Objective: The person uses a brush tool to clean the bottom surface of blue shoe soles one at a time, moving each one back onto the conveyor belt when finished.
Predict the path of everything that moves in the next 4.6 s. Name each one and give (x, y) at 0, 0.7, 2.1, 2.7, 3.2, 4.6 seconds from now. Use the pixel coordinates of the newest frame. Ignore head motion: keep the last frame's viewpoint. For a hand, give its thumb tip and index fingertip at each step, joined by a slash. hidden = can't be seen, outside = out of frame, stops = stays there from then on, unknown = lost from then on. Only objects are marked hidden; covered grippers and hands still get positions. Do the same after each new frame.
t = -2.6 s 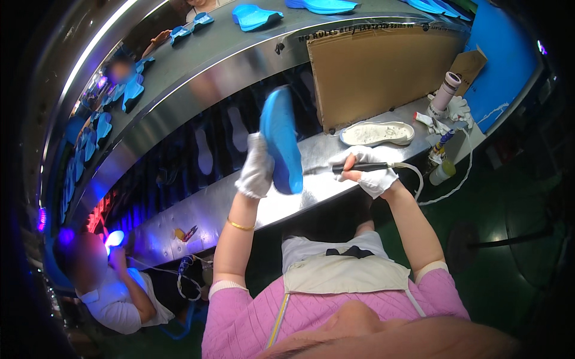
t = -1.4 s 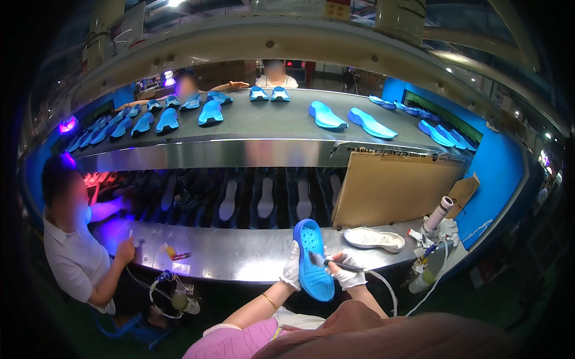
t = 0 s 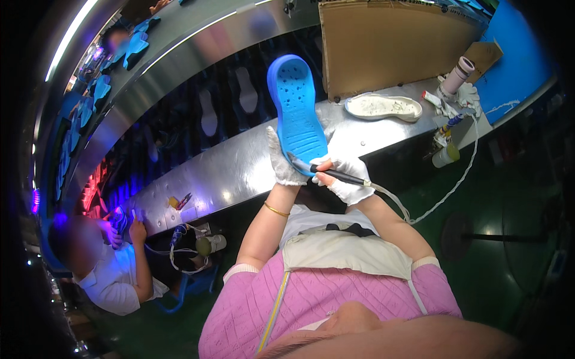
black brush with hose: (328, 173) (331, 172) (345, 149) (329, 170) (333, 153) (374, 143)
blue shoe sole: (296, 115) (294, 110) (331, 130) (303, 117) (301, 133) outside
left hand: (266, 130)/(302, 116) (255, 120)/(297, 107) (317, 108)/(330, 120) (277, 115)/(309, 111) (274, 137)/(299, 129) (192, 0)/outside
right hand: (321, 175)/(321, 168) (326, 175)/(325, 170) (340, 159)/(339, 154) (319, 176)/(318, 168) (321, 160)/(320, 154) (363, 147)/(368, 142)

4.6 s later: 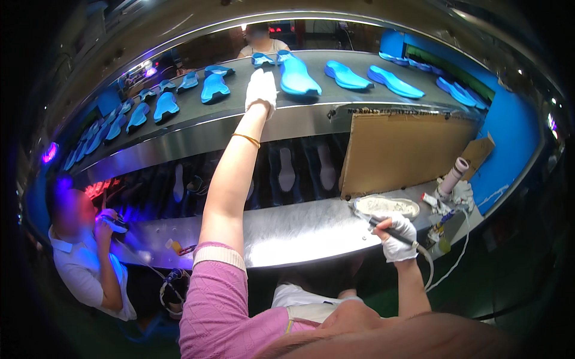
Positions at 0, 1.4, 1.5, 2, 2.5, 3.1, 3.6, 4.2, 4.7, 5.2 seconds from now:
black brush with hose: (382, 228) (376, 242) (374, 242) (343, 235) (330, 261) (345, 274) (347, 250) (346, 245) (346, 250) (345, 240)
blue shoe sole: hidden (289, 273) (293, 273) (322, 263) (309, 261) (320, 268) (295, 220) (287, 199) (330, 206) (320, 217)
left hand: (270, 80)/(273, 72) (269, 205)/(290, 226) (270, 224)/(306, 232) (287, 231)/(319, 226) (284, 228)/(317, 228) (306, 247)/(329, 256) (278, 216)/(317, 209) (260, 206)/(314, 186) (320, 194)/(342, 201) (330, 192)/(328, 200)
right hand: (373, 231)/(378, 227) (368, 241)/(373, 235) (366, 242)/(370, 237) (333, 237)/(339, 232) (322, 264)/(325, 255) (340, 274)/(345, 271) (335, 257)/(337, 250) (341, 247)/(340, 246) (342, 257)/(340, 251) (338, 249)/(337, 243)

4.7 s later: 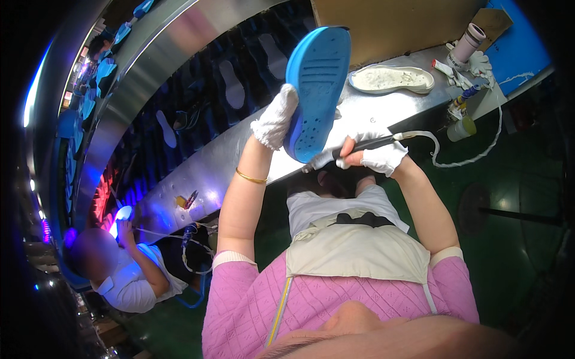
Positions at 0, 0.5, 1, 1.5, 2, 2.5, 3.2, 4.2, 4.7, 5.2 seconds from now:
black brush with hose: (349, 151) (345, 136) (356, 125) (359, 125) (351, 131) (337, 162) (335, 157) (342, 153) (344, 142) (342, 127)
blue shoe sole: (315, 92) (309, 105) (276, 90) (303, 145) (321, 144) (294, 124) (280, 89) (280, 82) (320, 104) (326, 110)
left hand: (284, 89)/(328, 84) (307, 77)/(312, 85) (241, 80)/(279, 74) (275, 136)/(308, 122) (288, 125)/(319, 116) (260, 114)/(291, 99) (245, 118)/(287, 86) (237, 96)/(286, 78) (286, 81)/(311, 94) (301, 85)/(324, 101)
right hand: (345, 161)/(341, 153) (339, 148)/(335, 142) (348, 136)/(349, 129) (344, 127)/(350, 118) (336, 138)/(340, 125) (328, 164)/(327, 154) (326, 160)/(325, 154) (333, 163)/(334, 156) (334, 161)/(330, 152) (345, 144)/(343, 136)

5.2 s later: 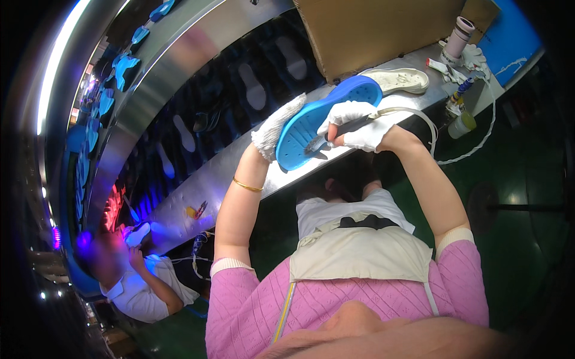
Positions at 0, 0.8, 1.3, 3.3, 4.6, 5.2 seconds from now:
black brush with hose: (337, 131) (328, 159) (353, 91) (369, 137) (359, 144) (314, 177)
blue shoe sole: (322, 117) (306, 121) (314, 140) outside stops
blue shoe sole: (125, 69) (125, 69) (125, 69) hidden (292, 202) (310, 177)
left hand: (297, 95)/(320, 109) (276, 131)/(305, 120) (278, 142)/(322, 131) (181, 19)/(174, 15) (237, 153)/(278, 145) (263, 166)/(296, 143)
right hand: (340, 146)/(337, 140) (320, 163)/(320, 153) (337, 99)/(340, 92) (364, 140)/(368, 133) (346, 146)/(354, 138) (305, 177)/(306, 169)

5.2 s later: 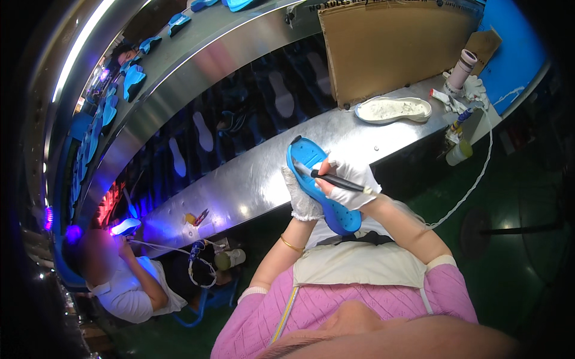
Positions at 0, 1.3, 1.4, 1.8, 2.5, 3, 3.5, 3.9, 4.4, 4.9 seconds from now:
black brush with hose: (331, 180) (337, 193) (341, 182) (343, 166) (340, 173) (350, 151) (359, 151) (352, 153) (348, 175) (341, 176)
blue shoe sole: (322, 186) (288, 152) (281, 149) (263, 137) (315, 133) (315, 137) (293, 151) (333, 175) (323, 163) (311, 156)
left hand: (278, 169)/(312, 152) (261, 160)/(301, 135) (252, 159)/(294, 128) (231, 160)/(279, 111) (308, 108)/(321, 120) (311, 110)/(316, 119) (262, 125)/(300, 125) (308, 160)/(342, 153) (292, 155)/(325, 144) (276, 150)/(309, 138)
right hand: (321, 179)/(323, 171) (329, 199)/(329, 191) (330, 191)/(330, 185) (335, 176)/(335, 170) (333, 182)/(330, 177) (344, 163)/(344, 160) (351, 156)/(352, 147) (341, 155)/(345, 149) (334, 175)/(336, 170) (332, 183)/(334, 177)

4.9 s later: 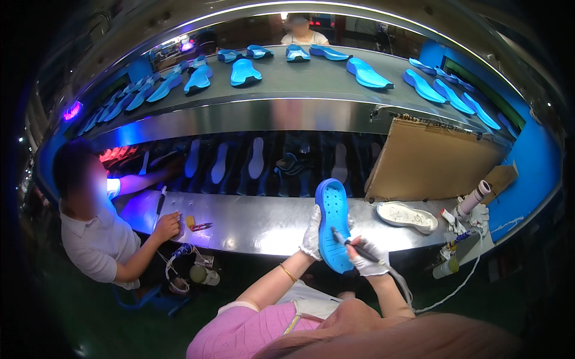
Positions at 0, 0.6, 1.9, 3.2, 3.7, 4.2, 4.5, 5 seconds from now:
black brush with hose: (356, 248) (351, 256) (358, 252) (372, 237) (353, 241) (395, 204) (346, 250) (360, 249)
blue shoe sole: (334, 224) (345, 208) (347, 194) (355, 207) (344, 213) (343, 232) (333, 220) (327, 202)
left hand: (315, 206)/(341, 209) (312, 208)/(353, 210) (319, 182)/(350, 192) (335, 189)/(360, 205) (317, 206)/(346, 211) (322, 221)/(353, 230) (308, 214)/(336, 220) (305, 194)/(334, 203)
right hand: (346, 250)/(350, 247) (346, 257)/(349, 253) (350, 259)/(354, 255) (363, 240)/(366, 237) (346, 244)/(350, 239) (382, 203)/(388, 201) (341, 253)/(348, 248) (359, 253)/(360, 252)

